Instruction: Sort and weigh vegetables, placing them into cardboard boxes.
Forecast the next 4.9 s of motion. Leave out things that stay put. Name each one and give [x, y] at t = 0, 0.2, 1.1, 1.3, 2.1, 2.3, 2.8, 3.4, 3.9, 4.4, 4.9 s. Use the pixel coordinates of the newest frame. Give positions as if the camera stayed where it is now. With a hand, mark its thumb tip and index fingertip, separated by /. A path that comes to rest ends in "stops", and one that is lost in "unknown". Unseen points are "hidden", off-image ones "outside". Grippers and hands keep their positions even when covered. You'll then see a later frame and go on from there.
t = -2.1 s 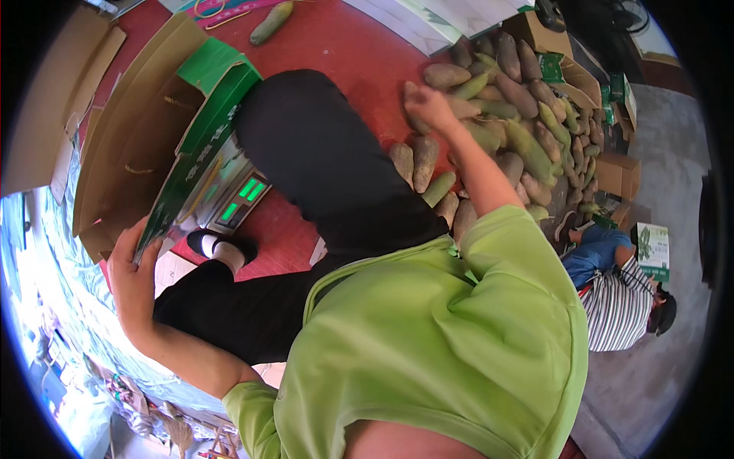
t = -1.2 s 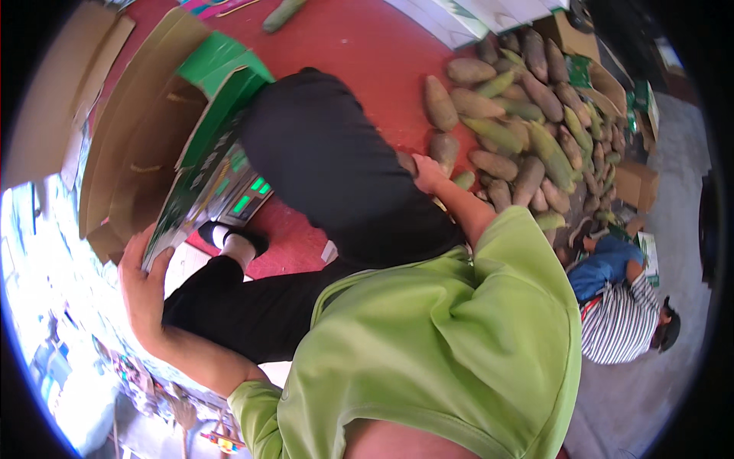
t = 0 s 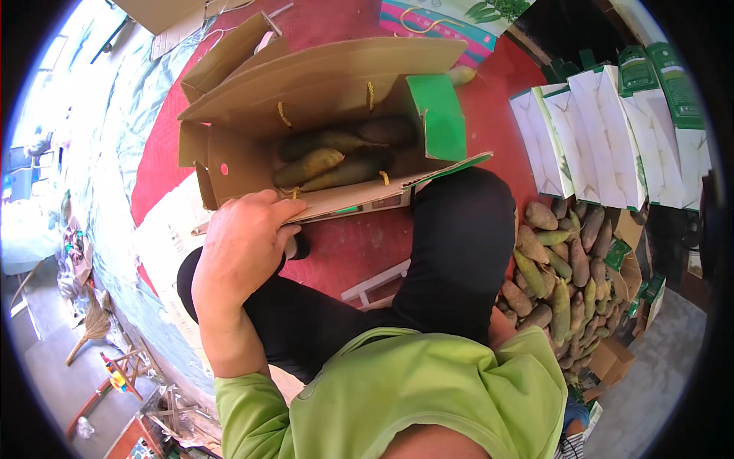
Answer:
large purplish-brown radish: hidden hidden [316, 71] [349, 133] stops
plump brown radish: [496, 273] [496, 273] [496, 273] [496, 273] [491, 260] [493, 253] [504, 221] [529, 55] [370, 154] stops
tapered brown radish: [510, 231] [510, 231] [510, 231] [510, 231] [510, 231] [510, 231] [510, 231] [510, 231] [510, 231] [510, 231] [494, 225]
left hand: [288, 230]/[299, 205] [290, 228]/[299, 206] [284, 212]/[294, 197] [284, 207]/[298, 190] [284, 209]/[290, 188] [286, 215]/[294, 195] [290, 218]/[298, 199] [290, 213]/[301, 196] [278, 214]/[292, 195] [271, 211]/[279, 188] [268, 212]/[274, 187]
right hand: [458, 231]/[463, 222] [469, 229]/[472, 221] [361, 106]/[347, 33] [413, 77]/[412, 25] [481, 261]/[501, 261] [479, 259]/[499, 258] [479, 232]/[497, 220] [535, 76]/[570, 10] [410, 124]/[397, 74] [516, 203]/[525, 199] [482, 237]/[508, 225]

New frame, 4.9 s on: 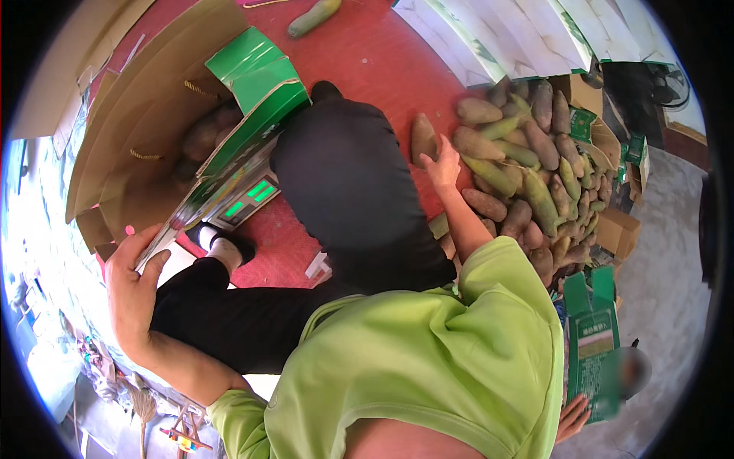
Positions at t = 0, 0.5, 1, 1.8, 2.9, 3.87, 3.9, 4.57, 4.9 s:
tapered brown radish: [424, 140] [412, 107] [389, 56] [157, 172] hidden [178, 199] stops
long green radish: [439, 226] hidden hidden hidden [429, 229] hidden hidden outside [186, 110]
right hand: [420, 156]/[444, 133] [392, 148]/[411, 136] [407, 84]/[416, 56] [140, 153]/[136, 118] [438, 224]/[433, 214] [441, 214]/[444, 206] [444, 210]/[448, 201] outside [168, 117]/[137, 75]

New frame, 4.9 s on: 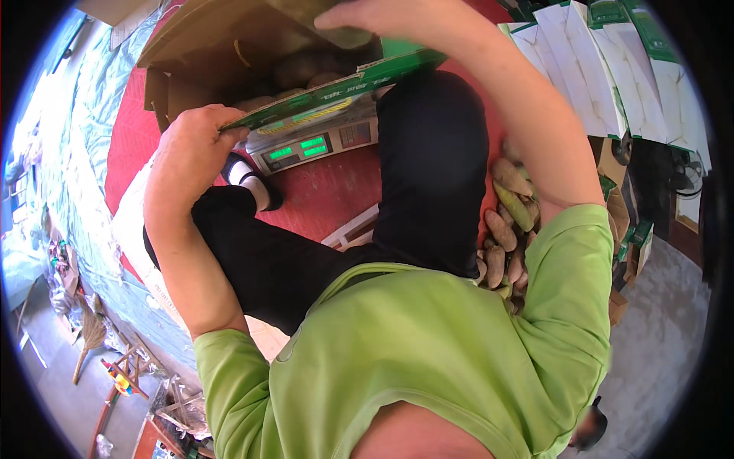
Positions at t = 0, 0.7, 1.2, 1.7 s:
long green radish: [333, 23] hidden hidden [315, 48]
left hand: [238, 134]/[240, 122] [205, 134]/[212, 113] [205, 137]/[209, 113] [222, 137]/[224, 113]
right hand: [338, 12]/outside [480, 175]/[486, 164] [454, 253]/[470, 246] [441, 250]/[455, 242]

